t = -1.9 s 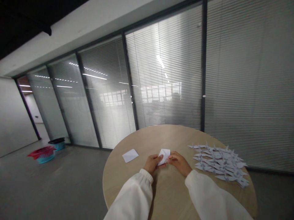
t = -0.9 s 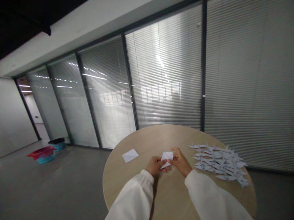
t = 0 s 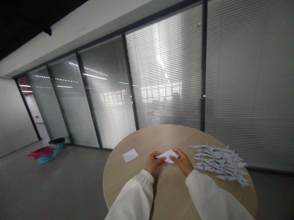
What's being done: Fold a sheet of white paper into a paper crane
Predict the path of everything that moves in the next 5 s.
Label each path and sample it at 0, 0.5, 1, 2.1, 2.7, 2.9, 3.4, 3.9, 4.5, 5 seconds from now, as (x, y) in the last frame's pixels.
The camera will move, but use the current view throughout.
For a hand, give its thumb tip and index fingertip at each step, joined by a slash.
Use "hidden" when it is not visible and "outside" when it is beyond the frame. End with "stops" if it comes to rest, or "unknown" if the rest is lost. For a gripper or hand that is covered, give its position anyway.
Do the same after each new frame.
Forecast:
folded white paper: (168, 156) (167, 159) (170, 161) (170, 161) (169, 161) (169, 163) (168, 160) (168, 160) (169, 157) (169, 158)
left hand: (166, 158)/(163, 156) (166, 157)/(162, 155) (163, 154)/(164, 154) (166, 155)/(165, 160) (167, 156)/(167, 161) (166, 157)/(165, 164) stops
right hand: (169, 156)/(171, 152) (168, 160)/(169, 156) (169, 160)/(170, 159) (167, 160)/(169, 159) (167, 162)/(169, 160) (166, 163)/(169, 161) (167, 163)/(168, 162) (167, 164)/(166, 160) (168, 159)/(168, 158) (168, 160)/(167, 158)

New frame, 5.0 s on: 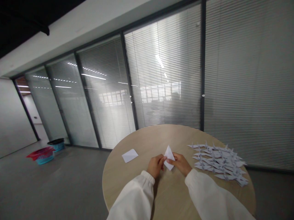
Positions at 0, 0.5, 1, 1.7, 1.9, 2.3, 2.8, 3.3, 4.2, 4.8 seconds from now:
left hand: (166, 157)/(165, 165) (165, 157)/(164, 164) (167, 159)/(166, 156) (163, 154)/(164, 151) (162, 153)/(164, 155) (163, 154)/(162, 157) (166, 157)/(164, 162) (161, 152)/(162, 157) (161, 153)/(163, 156) (168, 161)/(166, 159)
right hand: (168, 160)/(167, 158) (168, 159)/(167, 157) (171, 153)/(168, 157) (170, 153)/(168, 158) (170, 154)/(167, 158) (168, 157)/(167, 161) (168, 156)/(168, 159) (170, 158)/(168, 157) (170, 157)/(169, 154) (171, 154)/(172, 154)

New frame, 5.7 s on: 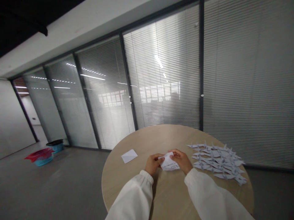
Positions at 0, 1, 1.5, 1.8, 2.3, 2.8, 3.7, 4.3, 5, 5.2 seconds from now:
folded white paper: (170, 162) (167, 159) (164, 154) (162, 153) (165, 151) (165, 151) (165, 152) (165, 154) (166, 152) (167, 151)
left hand: (166, 158)/(166, 158) (164, 155)/(164, 150) (160, 153)/(159, 149) (159, 152)/(158, 148) (160, 154)/(161, 148) (162, 156)/(161, 154) (162, 156)/(159, 149) (162, 156)/(161, 150) stops

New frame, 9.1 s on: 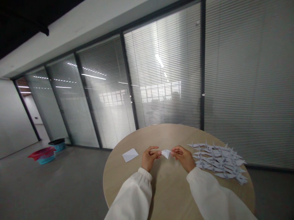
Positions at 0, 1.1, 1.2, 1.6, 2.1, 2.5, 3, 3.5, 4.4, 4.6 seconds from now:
left hand: (161, 152)/(159, 148) (163, 153)/(158, 146) (163, 154)/(157, 145) (162, 153)/(155, 143) (164, 157)/(161, 143) (161, 153)/(162, 149) stops
right hand: (171, 152)/(172, 152) (173, 152)/(173, 151) (172, 153)/(171, 152) (172, 152)/(171, 149) (173, 151)/(171, 149) (172, 152)/(171, 149) (172, 152)/(170, 149) (174, 151)/(172, 148) (173, 152)/(171, 145) (173, 152)/(171, 148)

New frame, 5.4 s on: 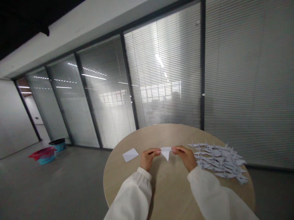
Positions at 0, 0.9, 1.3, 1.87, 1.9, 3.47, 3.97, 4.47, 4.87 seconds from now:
left hand: (160, 151)/(160, 150) (163, 154)/(159, 151) (162, 153)/(157, 148) (163, 155)/(160, 150) (163, 155)/(160, 150) (166, 159)/(160, 143) (164, 155)/(160, 143) (165, 155)/(162, 144) (163, 155)/(163, 149)
right hand: (174, 150)/(172, 149) (171, 154)/(171, 149) (171, 153)/(172, 152) (171, 153)/(171, 152) (171, 153)/(171, 152) (170, 155)/(166, 150) stops

